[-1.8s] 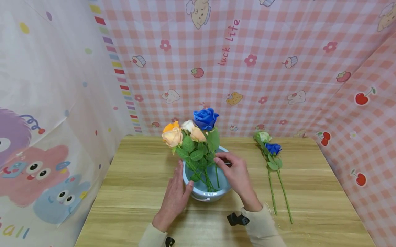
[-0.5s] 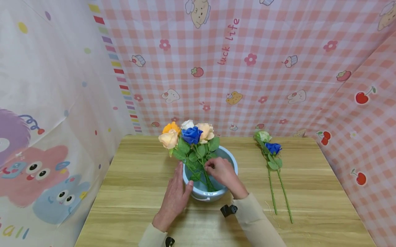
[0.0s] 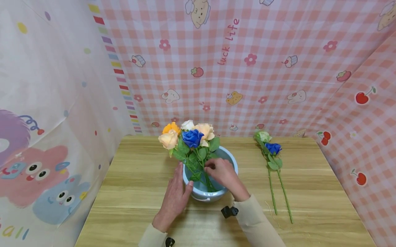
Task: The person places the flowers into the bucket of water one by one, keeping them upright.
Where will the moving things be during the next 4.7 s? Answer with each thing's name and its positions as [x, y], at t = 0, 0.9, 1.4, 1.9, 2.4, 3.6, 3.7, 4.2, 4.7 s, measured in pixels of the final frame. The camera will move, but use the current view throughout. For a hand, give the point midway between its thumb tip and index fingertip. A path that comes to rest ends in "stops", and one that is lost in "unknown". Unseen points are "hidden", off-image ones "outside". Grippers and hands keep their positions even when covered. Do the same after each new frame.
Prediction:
right hand: [203, 166] [223, 162] [248, 162] [268, 164] [277, 167] [280, 181] [279, 182] stops

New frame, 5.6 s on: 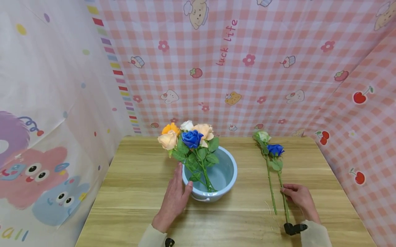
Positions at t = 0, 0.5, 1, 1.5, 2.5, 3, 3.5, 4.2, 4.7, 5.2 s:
blue rose: [278, 169] [280, 168] [281, 165] [282, 159] [274, 149] [269, 143] [263, 137] [252, 125] [243, 119] [233, 130]
right hand: [278, 185] [279, 184] [279, 181] [278, 176] [267, 168] [261, 164] [255, 159] [245, 150] [236, 145] [226, 152]

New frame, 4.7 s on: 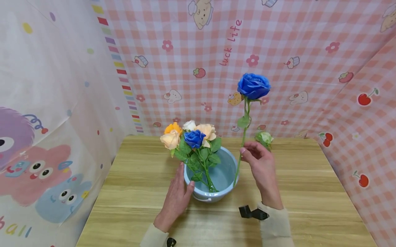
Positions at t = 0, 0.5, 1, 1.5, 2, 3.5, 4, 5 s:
blue rose: [246, 119] [236, 131] [229, 139] [223, 141] [216, 143] [214, 146] stops
right hand: [239, 146] [229, 153] [223, 157] [219, 160] [215, 162] [214, 161] [224, 159] [252, 163]

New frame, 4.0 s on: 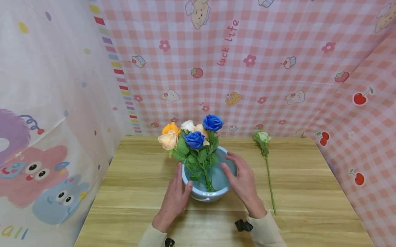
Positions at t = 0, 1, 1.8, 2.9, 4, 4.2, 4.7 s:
right hand: [222, 159] [250, 163] [261, 166] [264, 175] [263, 177] [263, 176] [264, 173]

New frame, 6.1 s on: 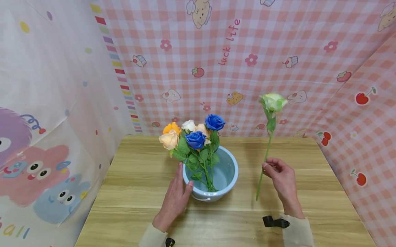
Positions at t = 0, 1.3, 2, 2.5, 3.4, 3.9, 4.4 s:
pale green rose: [270, 136] [263, 118] [252, 112] [240, 115] [216, 136] [212, 139] [208, 142]
right hand: [260, 161] [250, 151] [239, 146] [230, 147] [217, 160] [215, 163] [213, 164]

